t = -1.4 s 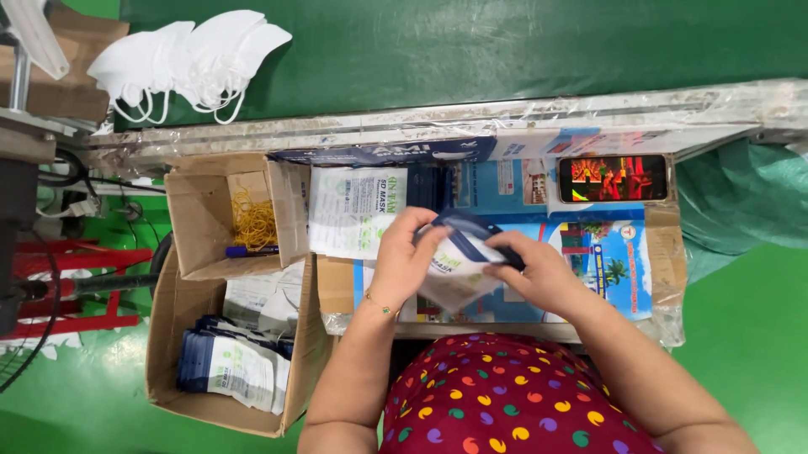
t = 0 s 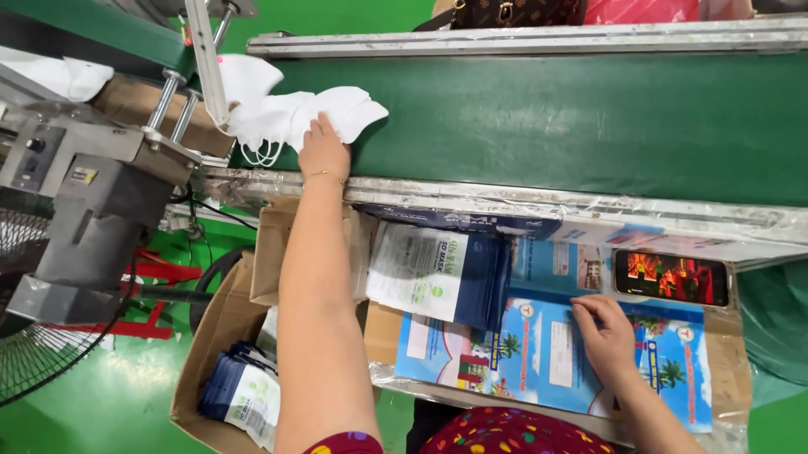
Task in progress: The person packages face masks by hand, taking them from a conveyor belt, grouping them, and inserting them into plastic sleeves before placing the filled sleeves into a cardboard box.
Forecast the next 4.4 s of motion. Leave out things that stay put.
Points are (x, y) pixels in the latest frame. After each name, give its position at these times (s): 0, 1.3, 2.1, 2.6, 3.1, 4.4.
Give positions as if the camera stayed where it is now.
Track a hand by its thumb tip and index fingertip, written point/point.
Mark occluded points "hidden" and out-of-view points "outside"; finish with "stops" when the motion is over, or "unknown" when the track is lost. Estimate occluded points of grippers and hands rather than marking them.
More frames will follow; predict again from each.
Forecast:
bunch of white face masks: (338, 116) (558, 326) (619, 376) (583, 313) (518, 336) hidden
white and navy plastic sleeve: (432, 275) (432, 275) (432, 275) (418, 278) (481, 284) (524, 353)
left hand: (343, 144)/(320, 109) (529, 326)/(549, 289) (478, 293)/(480, 268) (457, 280)/(449, 281) (516, 335)/(510, 321) (526, 328)/(524, 320)
right hand: (576, 309)/(575, 302) (549, 340)/(550, 303) (598, 351)/(587, 338) (596, 320)/(599, 314) (527, 337)/(531, 322) (544, 341)/(541, 320)

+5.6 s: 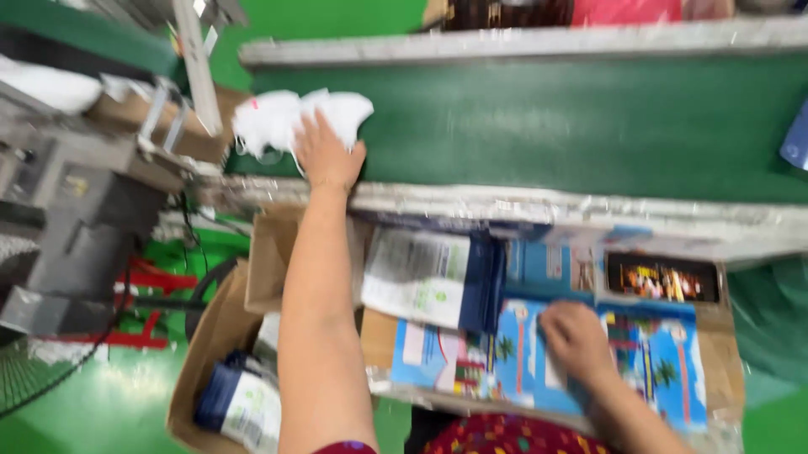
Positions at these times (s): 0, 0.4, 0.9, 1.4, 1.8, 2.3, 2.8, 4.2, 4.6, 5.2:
bunch of white face masks: (335, 116) (376, 128) (555, 290) (573, 312) (577, 315) (741, 436) (598, 312) hidden hidden hidden
white and navy plastic sleeve: (427, 277) (427, 277) (427, 277) (427, 277) (427, 277) (427, 277) (433, 284) (531, 340) (532, 348) (533, 292)
left hand: (360, 146)/(319, 108) (370, 158)/(369, 141) (510, 317)/(493, 253) (532, 330)/(546, 290) (520, 334)/(538, 285) (478, 294)/(479, 273) (468, 285)/(459, 288) (515, 320)/(514, 313) (522, 332)/(522, 324) (468, 268)/(462, 256)
right hand: (549, 322)/(549, 315) (548, 317)/(549, 310) (563, 322)/(566, 299) (543, 339)/(548, 310) (542, 344)/(558, 307) (596, 347)/(592, 345) (596, 329)/(594, 327) (534, 364)/(537, 356) (536, 339)/(531, 330) (606, 309)/(599, 308)

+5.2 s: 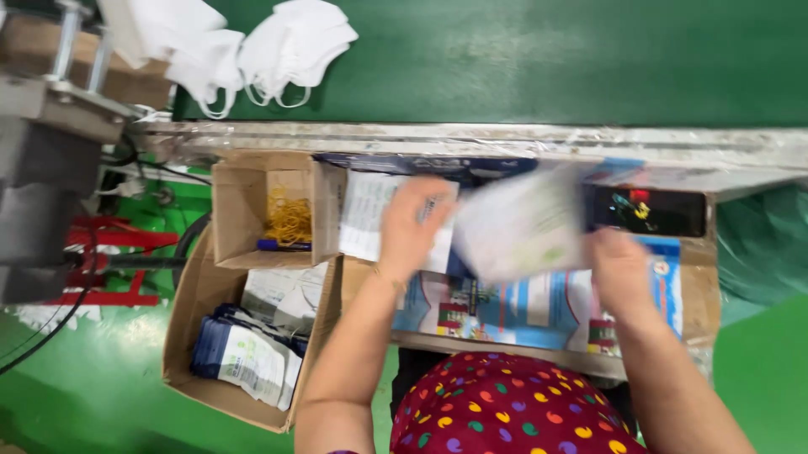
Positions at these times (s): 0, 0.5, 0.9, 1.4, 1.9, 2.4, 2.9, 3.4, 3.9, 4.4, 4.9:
white and navy plastic sleeve: (520, 227) outside outside outside outside outside outside hidden hidden hidden hidden
bunch of white face masks: (294, 48) (301, 38) (413, 79) (532, 241) (542, 253) (545, 263) (588, 319) (540, 249) (501, 264) (518, 258) (521, 261)
white and navy plastic sleeve: (385, 219) (385, 219) (385, 219) (385, 219) (385, 219) (385, 219) (385, 219) (410, 219) (453, 227) (462, 228) (492, 258)
left hand: (449, 204)/(443, 190) (308, 71)/(296, 28) (389, 122)/(398, 99) (507, 256)/(499, 173) (515, 273)/(535, 229) (522, 278)/(543, 222) (474, 233)/(477, 210) (464, 234)/(460, 212) (494, 263)/(489, 249) (494, 263)/(483, 259) (494, 244)/(483, 212)
right hand: (593, 239)/(586, 239) (539, 248)/(540, 242) (544, 243)/(542, 228) (553, 256)/(559, 234) (531, 286)/(578, 221) (522, 285)/(555, 233) (602, 303)/(585, 288) (558, 266)/(553, 238) (507, 274)/(516, 240) (518, 258)/(518, 243) (512, 277)/(507, 265)

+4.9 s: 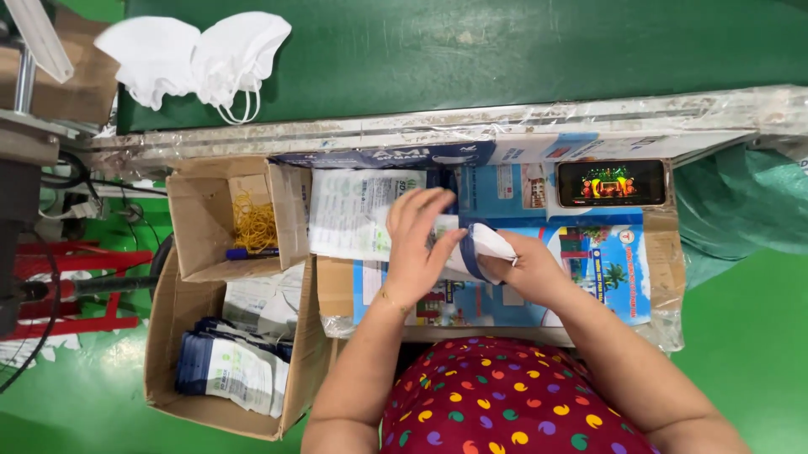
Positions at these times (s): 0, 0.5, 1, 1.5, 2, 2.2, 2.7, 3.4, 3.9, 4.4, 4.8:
white and navy plastic sleeve: (454, 250) (463, 265) (471, 270) (467, 274) (689, 14) (689, 14) (689, 14) (689, 14) (689, 14) (689, 14) hidden
left hand: (458, 233)/(445, 202) (467, 243)/(464, 240) (462, 238)/(457, 230) (470, 250)/(459, 244) (309, 122)/(284, 85) (353, 158)/(327, 98) (362, 231)/(422, 192) (365, 237)/(427, 198) (368, 240)/(433, 202) (388, 242)/(451, 206) (387, 240)/(456, 209)
right hand: (484, 263)/(479, 250) (491, 277)/(489, 256) (491, 260)/(492, 240) (504, 261)/(505, 259) (513, 224)/(511, 210) (492, 245)/(491, 234) (456, 308)/(448, 266) (455, 313)/(456, 263) (458, 306)/(470, 247) (458, 307)/(456, 259) (463, 301)/(477, 243)

